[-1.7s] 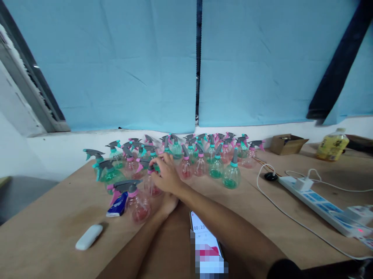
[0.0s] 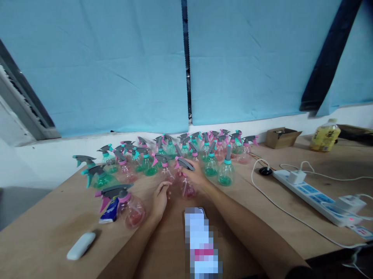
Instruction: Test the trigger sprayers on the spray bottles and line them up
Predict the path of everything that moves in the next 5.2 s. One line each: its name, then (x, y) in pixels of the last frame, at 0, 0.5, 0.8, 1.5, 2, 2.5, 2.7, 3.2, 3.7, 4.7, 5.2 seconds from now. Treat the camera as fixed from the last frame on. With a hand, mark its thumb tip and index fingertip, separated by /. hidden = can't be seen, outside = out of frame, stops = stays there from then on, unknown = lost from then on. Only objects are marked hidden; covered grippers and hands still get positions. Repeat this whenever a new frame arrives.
pink spray bottle: (187, 184) (191, 188) (191, 187) (190, 188) (190, 187) (189, 187) (189, 186) (161, 182) (146, 181) (147, 187) (147, 187)
pink spray bottle: (166, 173) (166, 173) (166, 173) (166, 173) (166, 173) (166, 173) (166, 173) hidden hidden (168, 177) (185, 179)
left hand: (168, 185)/(171, 186) (172, 186)/(174, 188) (173, 186)/(175, 190) (176, 189)/(176, 195) (177, 189)/(177, 195) (178, 191)/(180, 196) (177, 192)/(180, 196) (179, 191)/(179, 196) (178, 194)/(180, 199) (182, 194)/(180, 199) (182, 198)/(174, 203)
right hand: (181, 169)/(178, 162) (185, 176)/(179, 176) (185, 176)/(178, 174) (185, 175)/(180, 174) (184, 174)/(178, 174) (183, 173)/(178, 170) (185, 169)/(185, 167) (164, 155)/(162, 154) (139, 161)/(140, 158) (164, 160)/(164, 156) (182, 164)/(183, 157)

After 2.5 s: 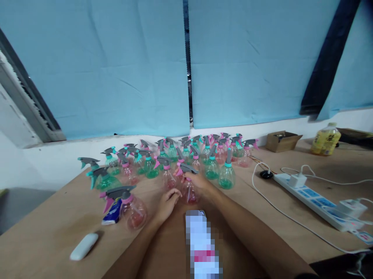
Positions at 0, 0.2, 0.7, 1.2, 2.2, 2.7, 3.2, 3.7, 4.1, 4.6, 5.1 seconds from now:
pink spray bottle: (191, 189) (190, 188) (163, 184) (149, 182) (149, 189) stops
pink spray bottle: (168, 176) (168, 176) hidden hidden (170, 179) (186, 182) (188, 186) (191, 187) stops
left hand: (179, 193)/(181, 198) (179, 194)/(181, 198) (180, 193)/(180, 198) (180, 196)/(181, 201) (183, 196)/(182, 202) (183, 200)/(175, 205) (186, 198)/(177, 204) (186, 197)/(179, 206) stops
right hand: (184, 175)/(180, 172) (186, 171)/(186, 169) (166, 158)/(165, 157) (142, 163)/(143, 160) (166, 162)/(165, 158) (183, 167)/(184, 159) (180, 177)/(173, 171) (184, 176)/(179, 176) (186, 178)/(182, 179) (186, 177)/(181, 178) (185, 177)/(180, 176)

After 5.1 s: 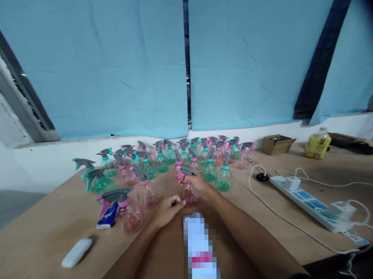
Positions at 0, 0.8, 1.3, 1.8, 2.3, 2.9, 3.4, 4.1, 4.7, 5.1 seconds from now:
pink spray bottle: (190, 191) (188, 189) (178, 186) (167, 182) (163, 182) stops
pink spray bottle: (179, 167) (179, 167) (179, 167) (179, 167) (179, 167) (178, 167) (177, 170) (182, 179) (184, 182) (186, 187)
left hand: (185, 201)/(179, 209) (184, 200)/(180, 210) (181, 196)/(184, 204) (175, 192)/(178, 200) (174, 195)/(177, 200) (173, 193)/(173, 188) (174, 194)/(174, 188) (175, 194)/(175, 188) (176, 194)/(176, 190) (175, 192)/(175, 200)
right hand: (184, 180)/(178, 178) (181, 179)/(178, 177) (171, 174)/(169, 170) (162, 174)/(162, 170) (162, 181)/(163, 162) (176, 172)/(175, 161) (173, 174)/(171, 164) (181, 172)/(185, 171) (178, 170)/(174, 164) (181, 175)/(176, 174)

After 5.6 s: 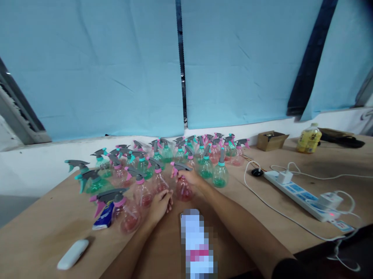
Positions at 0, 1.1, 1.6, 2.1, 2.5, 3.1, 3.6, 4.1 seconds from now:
pink spray bottle: (184, 187) (185, 187) (185, 187) (184, 184) (183, 180) (179, 174) (176, 174) (174, 172)
right hand: (179, 175)/(175, 175) (180, 177)/(173, 176) (180, 176)/(175, 174) (181, 177)/(178, 173) (184, 179)/(180, 168) (178, 182)/(181, 165) (176, 182)/(180, 166) (178, 183)/(179, 169)

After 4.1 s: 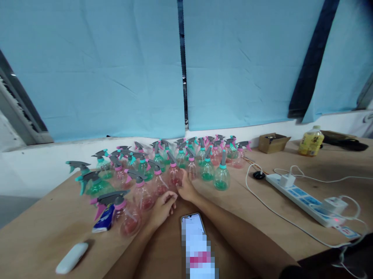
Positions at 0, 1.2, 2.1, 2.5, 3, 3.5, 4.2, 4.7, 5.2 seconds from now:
pink spray bottle: (192, 167) (192, 167) (194, 172) (193, 183) (191, 188) (191, 188) (190, 188) (189, 187) (190, 182)
right hand: (179, 185)/(180, 170) (190, 170)/(186, 162) (191, 168)/(194, 166) (188, 170)/(186, 163) (186, 177)/(182, 178) (185, 176)/(182, 176) (185, 177)/(181, 177) (184, 176)/(180, 176) (186, 172)/(186, 163)

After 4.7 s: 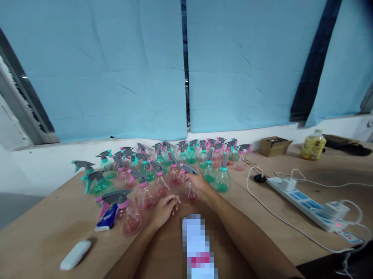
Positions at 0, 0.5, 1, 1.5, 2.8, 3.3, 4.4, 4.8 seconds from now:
pink spray bottle: (191, 188) (191, 183) (191, 176) (190, 174) (188, 165) stops
green spray bottle: (209, 170) (209, 170) (209, 170) (209, 170) (209, 170) (208, 170) (194, 183) (189, 191)
right hand: (186, 177)/(182, 177) (188, 173)/(188, 164) (189, 173)/(195, 163) (189, 177)/(195, 165) (194, 177)/(194, 171) (202, 171)/(213, 159) (190, 172)/(197, 163) (184, 182)/(182, 180)

